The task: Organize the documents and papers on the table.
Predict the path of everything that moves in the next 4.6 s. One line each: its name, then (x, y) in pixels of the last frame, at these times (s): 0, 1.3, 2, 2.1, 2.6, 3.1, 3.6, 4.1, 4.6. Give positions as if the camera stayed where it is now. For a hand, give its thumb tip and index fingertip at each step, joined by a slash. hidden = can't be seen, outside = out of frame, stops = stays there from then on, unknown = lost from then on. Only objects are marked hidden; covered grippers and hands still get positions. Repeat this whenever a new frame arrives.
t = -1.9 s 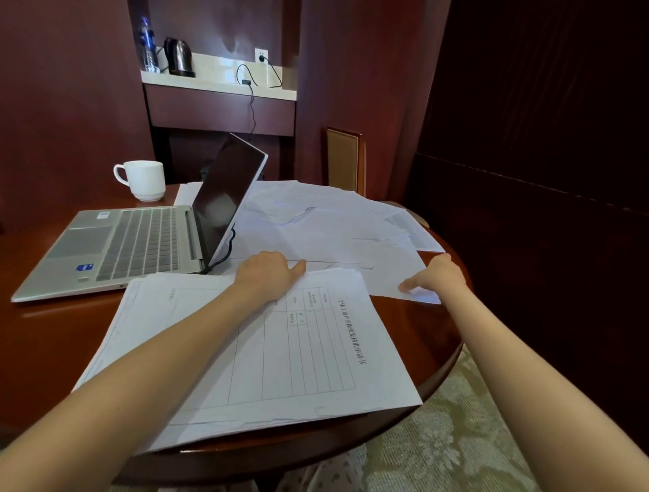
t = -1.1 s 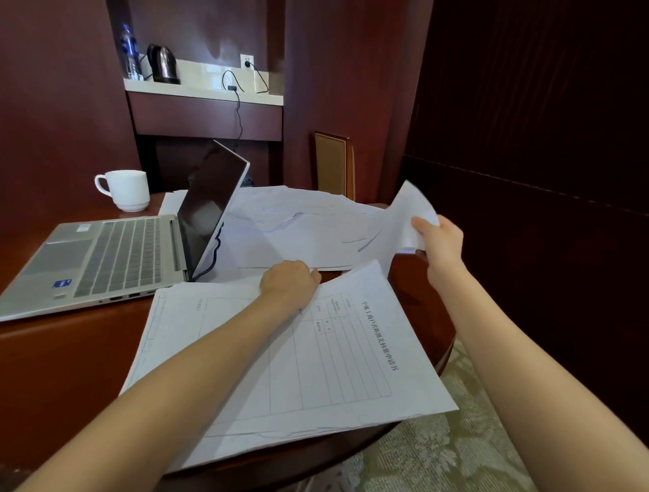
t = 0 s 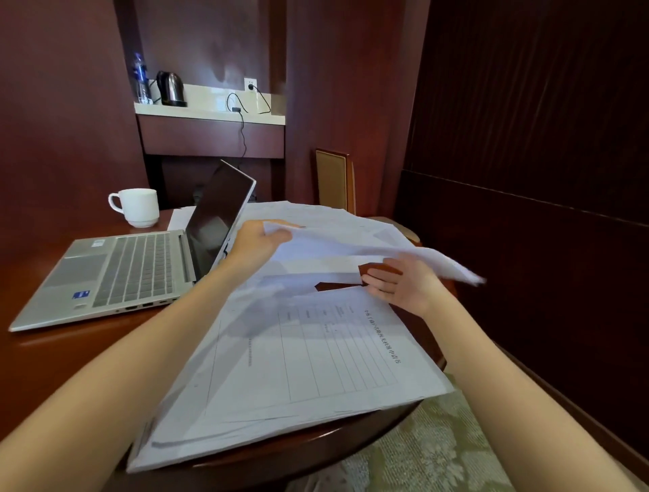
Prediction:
blank white paper sheet: (355, 249) (310, 353) (309, 361) (310, 367) (305, 367) (315, 356) (312, 331) stops
left hand: (289, 233)/(301, 236) (291, 287)/(305, 291) (295, 287)/(293, 292) (296, 286)/(285, 299) (293, 279)/(281, 303) (294, 276)/(295, 288) (309, 276)/(304, 265) (299, 276)/(306, 273) (275, 271)/(291, 265)
right hand: (391, 252)/(378, 259) (373, 307)/(366, 314) (365, 299)/(369, 289) (366, 303)/(367, 296) (347, 284)/(351, 284) (353, 290)/(360, 289) (369, 266)/(375, 262) (361, 247)/(364, 250) (354, 253)/(355, 258)

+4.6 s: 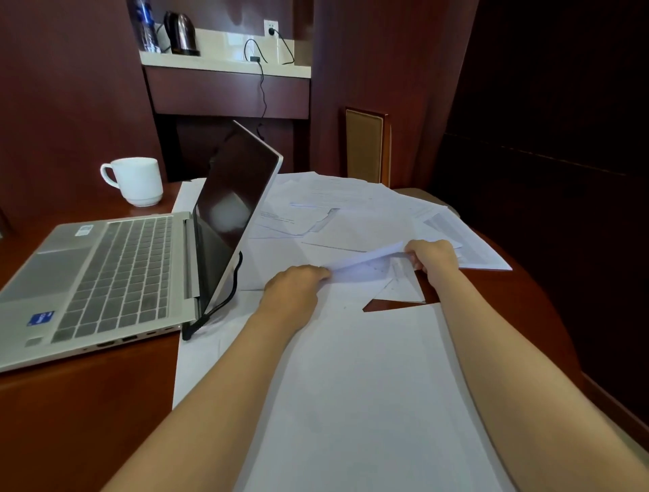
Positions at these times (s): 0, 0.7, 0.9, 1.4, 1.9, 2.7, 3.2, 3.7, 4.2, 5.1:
bundle of blank white sheets: (335, 260) (345, 248) (346, 252) (348, 254) (352, 257) (347, 250) (363, 244) (414, 123) (422, 140) (420, 170)
left hand: (306, 279)/(326, 269) (334, 286)/(344, 284) (345, 291)/(357, 284) (323, 299)/(341, 299) (342, 296)/(346, 300) (318, 303)/(334, 291) (341, 247)/(358, 226) (324, 160)/(319, 138) (330, 175)/(327, 153) (340, 198)/(336, 159)
right hand: (408, 251)/(410, 258) (395, 263)/(396, 273) (376, 276)/(374, 290) (412, 259)/(409, 276) (401, 266)/(402, 267) (424, 270)/(428, 273) (447, 228)/(438, 222) (420, 217)/(427, 208) (463, 188)/(467, 182) (474, 177)/(466, 181)

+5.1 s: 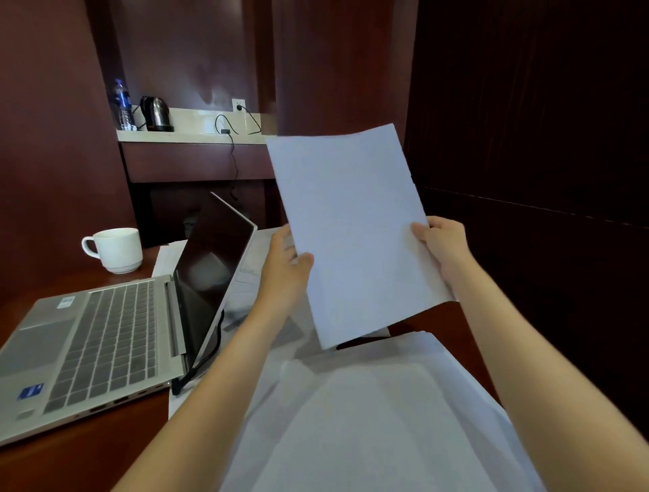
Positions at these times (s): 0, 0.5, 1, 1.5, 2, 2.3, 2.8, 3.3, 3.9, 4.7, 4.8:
bundle of blank white sheets: (357, 233) (399, 365) (368, 440) (352, 452) stops
bundle of sheets with gray-banded diagram: hidden hidden (332, 308) (332, 308) (297, 321) (288, 317) (287, 313) (292, 309) (305, 288) (358, 180) (361, 186)
left hand: (305, 254)/(300, 223) (348, 271)/(350, 231) (319, 353)/(318, 342) (330, 348)/(306, 346) (301, 332)/(290, 346) (302, 328)/(292, 340) (304, 325)/(291, 348) (301, 325)/(288, 353) (301, 316)/(287, 343) (304, 277)/(243, 259) (298, 254)/(259, 247)
right hand: (411, 227)/(406, 231) (415, 302)/(418, 309) (385, 343)/(381, 340) (361, 310)/(363, 299) (318, 325)/(332, 321) (311, 334)/(327, 338) (314, 341)/(327, 339) (325, 326)/(344, 328) (338, 283)/(349, 283) (394, 213)/(402, 212) (394, 219)/(402, 217)

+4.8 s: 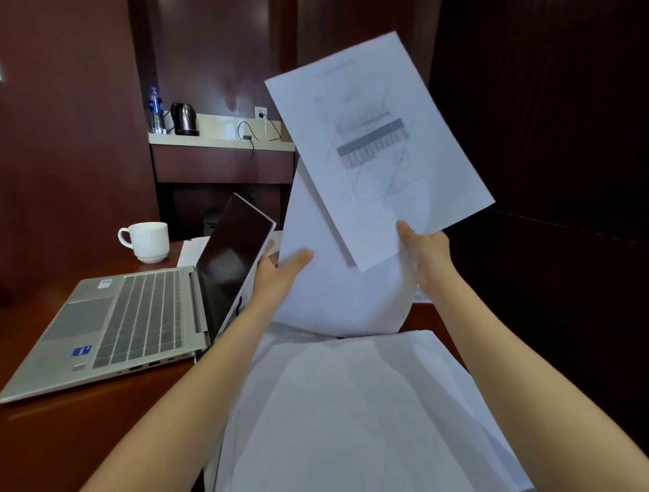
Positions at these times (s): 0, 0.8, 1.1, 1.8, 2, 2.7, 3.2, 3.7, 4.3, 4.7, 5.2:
bundle of sheets with gray-banded diagram: (365, 193) (352, 223) (349, 223) (385, 233) (374, 262) (386, 246) (372, 321) (355, 409) (349, 423) stops
left hand: (310, 250)/(275, 243) (296, 237)/(304, 229) (295, 235)/(313, 229) (313, 247)/(307, 241) (315, 254)/(307, 245) (325, 247)/(312, 194) (353, 258)/(355, 238) (353, 331)/(357, 331) (350, 330)/(331, 335) (318, 323)/(310, 328) (304, 322)/(294, 336)
right hand: (396, 224)/(403, 222) (407, 267)/(405, 262) (382, 282)/(379, 280) (450, 262)/(458, 249) (442, 258)/(446, 246) (450, 237)/(447, 237) (425, 286)/(427, 283) (431, 357)/(425, 362) (390, 307)/(396, 303) (355, 307)/(367, 312) (325, 323)/(331, 318)

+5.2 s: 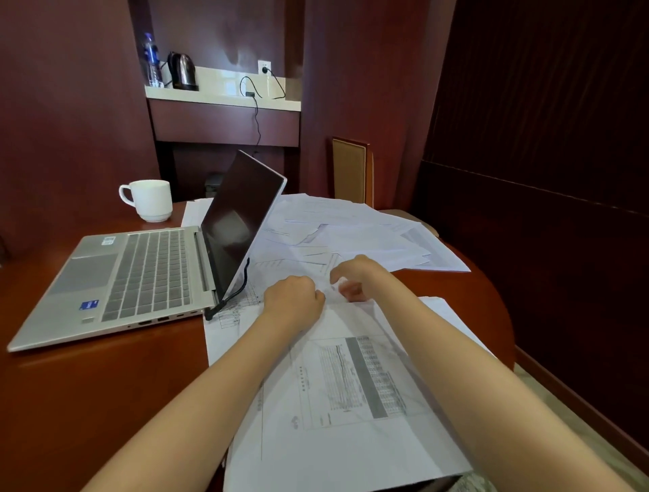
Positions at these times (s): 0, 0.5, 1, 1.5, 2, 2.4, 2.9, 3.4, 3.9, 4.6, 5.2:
white sheet with small printed table: (243, 317) (324, 282) (326, 277) (337, 240) (367, 243) (372, 311) (353, 321) (346, 368) (338, 382) stops
bunch of printed text sheets: hidden hidden hidden hidden hidden hidden (358, 250) (358, 250) (358, 250) (346, 241) (328, 241)
left hand: (314, 284)/(303, 297) (310, 271)/(297, 291) (304, 272)/(291, 294) (302, 278)/(292, 297) (299, 209)/(297, 221) (350, 254)/(337, 265) (331, 272)/(337, 269) (352, 287)/(363, 285) (330, 277)/(326, 273) (337, 259)/(321, 250) (330, 252)/(328, 252)
right hand: (334, 286)/(340, 281) (328, 280)/(349, 286) (353, 279)/(363, 284) (398, 210)/(394, 215) (439, 217)/(436, 210) (446, 264)/(434, 254) (448, 265)/(440, 265) (442, 278)/(444, 265) (396, 273)/(399, 267) (340, 266)/(343, 237) (329, 250)/(323, 237)

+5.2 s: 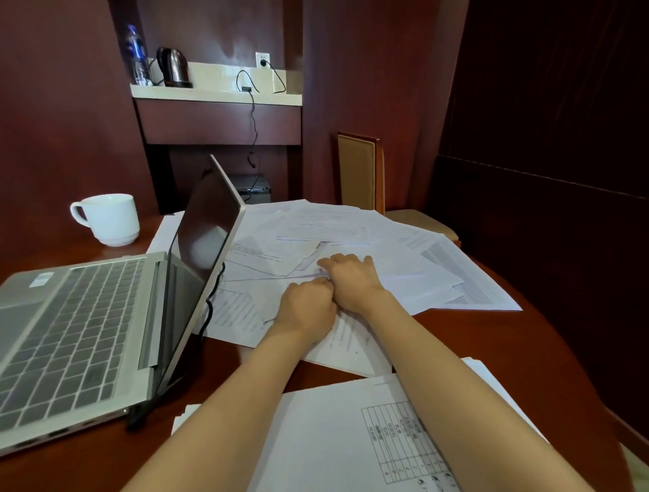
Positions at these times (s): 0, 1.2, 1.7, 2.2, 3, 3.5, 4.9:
bunch of printed text sheets: (324, 279) (335, 274) (343, 273) (372, 319) (313, 327) (299, 321) (320, 310)
left hand: (329, 288)/(328, 285) (281, 269)/(289, 263) (311, 266)/(309, 267) (373, 289)/(360, 301) (274, 315)/(254, 296) (271, 313)/(251, 296) (267, 309)/(258, 306)
right hand: (329, 281)/(322, 263) (374, 273)/(373, 255) (359, 287)/(358, 279) (398, 311)/(387, 312) (344, 309)/(333, 274) (334, 295)/(335, 288) (392, 282)/(397, 281)

